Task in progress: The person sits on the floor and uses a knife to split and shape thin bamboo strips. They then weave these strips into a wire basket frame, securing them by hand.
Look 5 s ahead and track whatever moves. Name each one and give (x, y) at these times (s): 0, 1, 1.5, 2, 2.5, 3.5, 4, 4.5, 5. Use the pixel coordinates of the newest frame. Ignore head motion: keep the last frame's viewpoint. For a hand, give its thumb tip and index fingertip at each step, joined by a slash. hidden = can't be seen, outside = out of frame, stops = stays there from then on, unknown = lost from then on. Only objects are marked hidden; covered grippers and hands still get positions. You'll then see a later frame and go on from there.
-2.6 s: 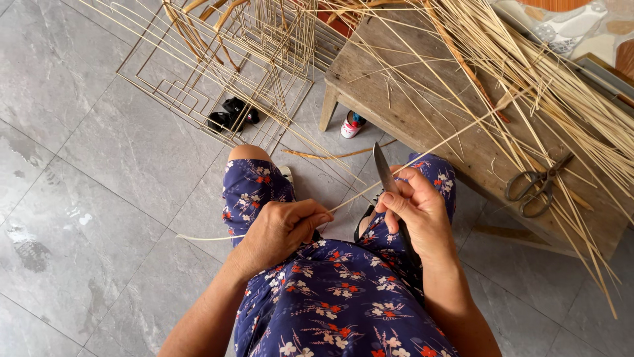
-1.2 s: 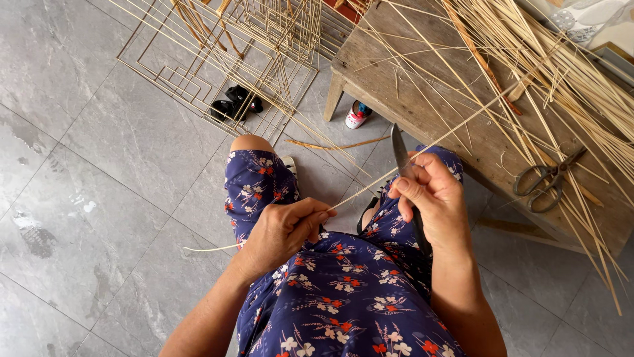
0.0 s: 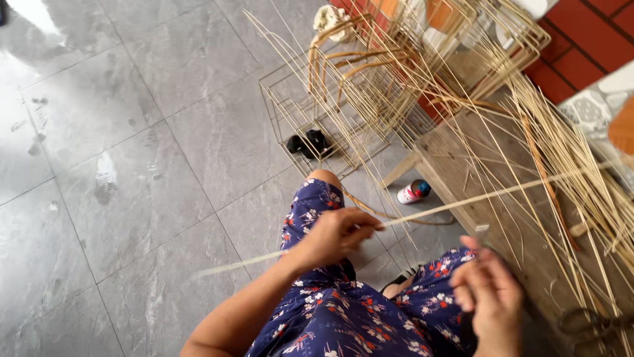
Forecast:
black-handled knife: (477, 293) (442, 268) (507, 281) (492, 286) (574, 333) (504, 317) (529, 339) (528, 339) (520, 338)
thin bamboo strip: (406, 219) (416, 256) (414, 246) (434, 260) (373, 218) (336, 155) (335, 156) stops
left hand: (371, 232)/(380, 226) (414, 264)/(414, 261) (409, 253)/(409, 249) (419, 265)/(419, 260) (350, 213)/(349, 211) (386, 175)/(391, 149) outside (392, 142)/(418, 121) (527, 203)/(552, 180)
right hand: (472, 268)/(469, 242) (437, 261)/(436, 248) (512, 265)/(511, 245) (497, 262)/(490, 262) (592, 311)/(573, 310) (483, 315)/(463, 302) (501, 336)/(479, 318) (502, 325)/(482, 306) (527, 335)/(487, 280)

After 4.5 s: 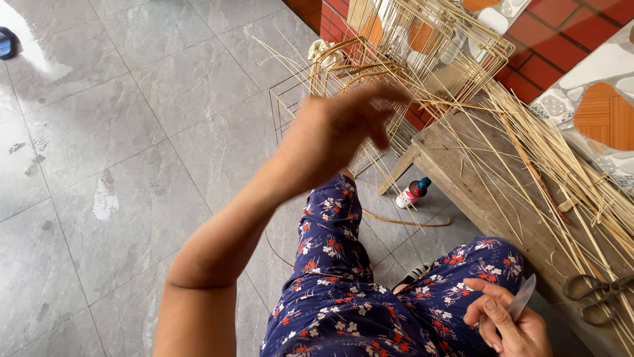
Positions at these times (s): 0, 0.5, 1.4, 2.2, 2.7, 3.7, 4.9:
black-handled knife: (515, 310) (504, 296) (442, 265) (445, 258) (486, 266) (466, 259) (530, 314)
thin bamboo strip: (334, 140) (336, 128) (462, 250) (436, 252) (415, 248) (414, 249) (380, 257)
left hand: (382, 111)/(400, 94) (485, 144)/(499, 124) (420, 253)/(424, 253) (404, 259)/(411, 258) (349, 244)/(355, 252) (366, 249)/(374, 251) (362, 253)/(363, 250)
right hand: (490, 300)/(471, 288) (509, 288)/(471, 252) (442, 263)/(441, 247) (447, 258)/(443, 248) (484, 256)/(480, 251) (470, 252)/(466, 249) (509, 288)/(510, 270)

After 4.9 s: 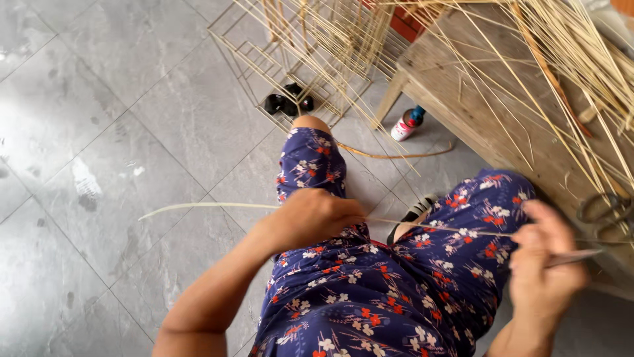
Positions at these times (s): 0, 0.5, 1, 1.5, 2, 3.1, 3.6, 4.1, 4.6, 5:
black-handled knife: (557, 261) hidden hidden hidden (392, 124) (547, 128) (587, 140) (607, 219) outside (566, 144)
thin bamboo strip: (381, 221) (361, 166) (511, 150) (334, 65) (305, 58) hidden hidden hidden hidden hidden
dark metal scissors: (612, 211) (612, 211) (612, 211) (612, 211) (612, 211) (612, 211) (612, 211) (627, 208) outside outside
left hand: (359, 222)/(361, 218) (342, 172)/(344, 165) (205, 61)/(188, 33) (329, 106)/(317, 86) (341, 99)/(324, 89) (344, 85)/(334, 84) (344, 85)/(318, 73) (368, 77)/(367, 65) (370, 75)/(370, 68) (370, 80)/(370, 70)
right hand: (532, 234)/(534, 214) (537, 243)/(536, 241) (555, 243)/(553, 240) (410, 146)/(409, 145) (387, 131)/(394, 130) (542, 132)/(547, 132) (576, 139)/(575, 142) (589, 216)/(616, 223) outside (555, 152)/(570, 152)

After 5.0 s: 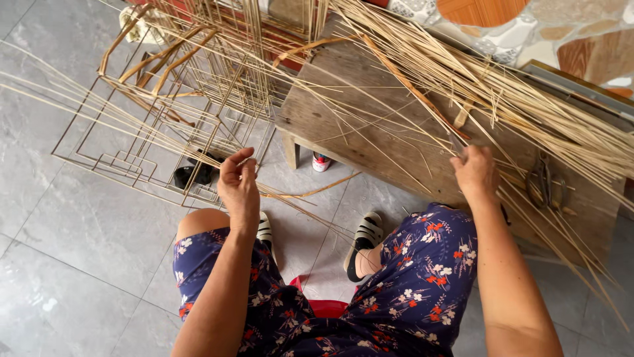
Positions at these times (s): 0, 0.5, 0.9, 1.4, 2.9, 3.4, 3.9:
black-handled knife: (460, 151) (511, 129) (465, 177) (378, 267) (349, 342) outside outside
thin bamboo strip: (381, 119) (408, 106) (323, 177) (294, 262) (252, 331) outside outside
left hand: (252, 160)/(250, 150) (259, 166)/(263, 159) (261, 174)/(264, 167) (287, 296)/(299, 268) outside/(306, 347) outside outside
right hand: (453, 160)/(465, 157) (491, 136)/(494, 138) (504, 136)/(511, 131) (358, 269)/(358, 256) (320, 338)/(327, 325) outside/(306, 315) outside

